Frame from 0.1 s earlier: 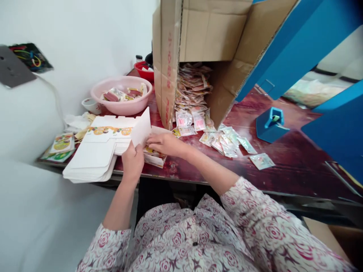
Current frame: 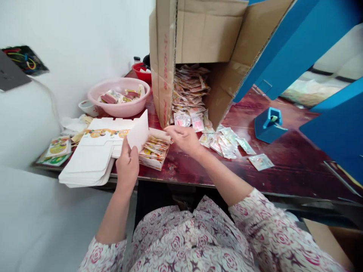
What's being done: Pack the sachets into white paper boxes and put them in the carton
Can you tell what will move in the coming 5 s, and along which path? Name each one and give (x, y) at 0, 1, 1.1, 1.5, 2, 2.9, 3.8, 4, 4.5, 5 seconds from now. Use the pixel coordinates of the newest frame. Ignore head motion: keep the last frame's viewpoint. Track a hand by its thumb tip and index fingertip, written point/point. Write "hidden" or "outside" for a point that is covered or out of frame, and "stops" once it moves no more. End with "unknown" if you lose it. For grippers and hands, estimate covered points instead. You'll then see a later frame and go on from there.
stack of orange and white sachets: hidden (189, 158) (189, 159) (188, 160) (190, 163) (190, 161) (193, 163) stops
right hand: (166, 131)/(161, 132) (195, 125)/(198, 123) (194, 125)/(197, 121) (186, 152)/(191, 160) (181, 125)/(182, 126) (186, 130)/(184, 132) (185, 150)/(186, 152) (187, 136)/(189, 142) (194, 111)/(192, 111) (188, 136)/(187, 140)

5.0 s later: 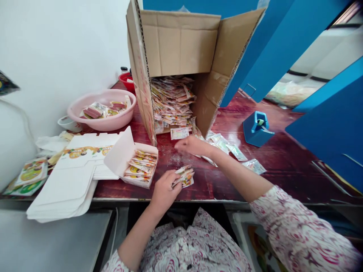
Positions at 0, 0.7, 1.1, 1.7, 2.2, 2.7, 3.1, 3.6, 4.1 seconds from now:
left hand: (178, 181)/(182, 179) (177, 180)/(179, 174) (178, 181)/(182, 176) (178, 180)/(177, 169) (177, 180)/(180, 174) (178, 182)/(177, 166) (178, 180)/(179, 172) (178, 181)/(175, 163) (178, 180)/(173, 160)
right hand: (177, 148)/(177, 152) (178, 144)/(176, 142) (181, 144)/(180, 145) (189, 128)/(187, 129) (185, 164)/(183, 165) unknown

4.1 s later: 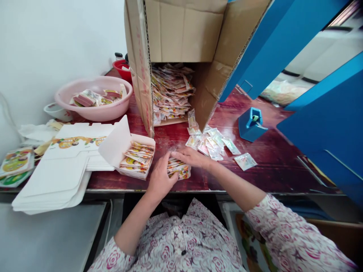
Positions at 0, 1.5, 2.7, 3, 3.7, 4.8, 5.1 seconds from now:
left hand: (175, 172)/(170, 152) (175, 172)/(172, 160) (175, 173)/(177, 164) (175, 174)/(175, 161) (175, 173)/(169, 155) (175, 173)/(174, 157) (175, 173)/(173, 157)
right hand: (173, 151)/(179, 161) (169, 154)/(175, 158) (168, 139)/(170, 144) (164, 115)/(162, 112) (178, 146)/(177, 148) (185, 88)/(185, 85) (185, 113)/(182, 117)

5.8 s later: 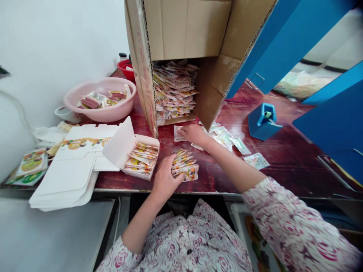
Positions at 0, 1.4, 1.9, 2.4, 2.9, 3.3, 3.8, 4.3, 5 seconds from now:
white paper box with orange printed lid: (136, 155) (136, 155) (140, 158) (178, 158) (177, 152) (178, 152) (178, 151) (177, 150) (183, 155)
stack of orange and white sachets: (141, 158) (141, 158) (142, 158) (177, 162) hidden hidden hidden hidden hidden
stack of orange and white sachets: (185, 165) (178, 169) (201, 153) (187, 145) (175, 149) (180, 153) (177, 155) (179, 155) (184, 156)
left hand: (180, 173)/(176, 154) (137, 179)/(121, 166) (123, 159)/(121, 150) (162, 152)/(167, 151) (164, 146)/(167, 142) (164, 146)/(170, 143) unknown
right hand: (176, 133)/(180, 137) (183, 179)/(177, 159) (201, 155)/(193, 143) (181, 153)/(186, 134) (172, 153)/(176, 137) (180, 146)/(177, 141) (174, 157)/(170, 154) (179, 146)/(173, 144) (188, 141)/(185, 139)

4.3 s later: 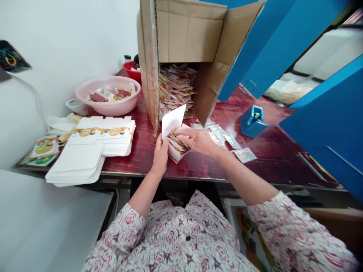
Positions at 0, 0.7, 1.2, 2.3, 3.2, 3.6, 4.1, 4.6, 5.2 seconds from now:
white paper box with orange printed lid: (177, 141) (182, 145) (184, 151) (183, 146) (183, 146) (183, 146) (183, 146) (181, 145) (183, 141)
left hand: (167, 138)/(166, 132) (170, 136)/(169, 136) (172, 146)/(176, 144) (184, 161)/(185, 151) (174, 158)/(179, 147) (172, 153)/(179, 149) (175, 155)/(178, 157) (178, 153)/(178, 153) (190, 152)/(189, 145)
right hand: (178, 135)/(174, 134) (186, 133)/(184, 132) (186, 145)/(185, 143) (191, 157)/(184, 148) (198, 148)/(195, 149) (198, 149)/(197, 152) (198, 150)/(199, 153) (195, 150)/(192, 150) (194, 148)/(193, 152)

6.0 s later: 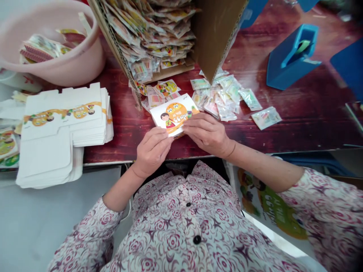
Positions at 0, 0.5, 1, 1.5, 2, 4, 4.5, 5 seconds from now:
white paper box with orange printed lid: (175, 116) (183, 110) (185, 108) (184, 109) (183, 111) hidden (349, 204) (289, 184)
left hand: (171, 141)/(176, 142) (192, 123)/(194, 126) (194, 123)/(197, 124) (194, 122)/(196, 124) (191, 126)/(195, 125) (327, 214)/outside (301, 204)/(318, 210) (300, 209)/(311, 213)
right hand: (188, 133)/(181, 133) (292, 54)/(281, 53) (307, 45)/(313, 50) (312, 59)/(313, 65) (290, 76)/(288, 84) unknown

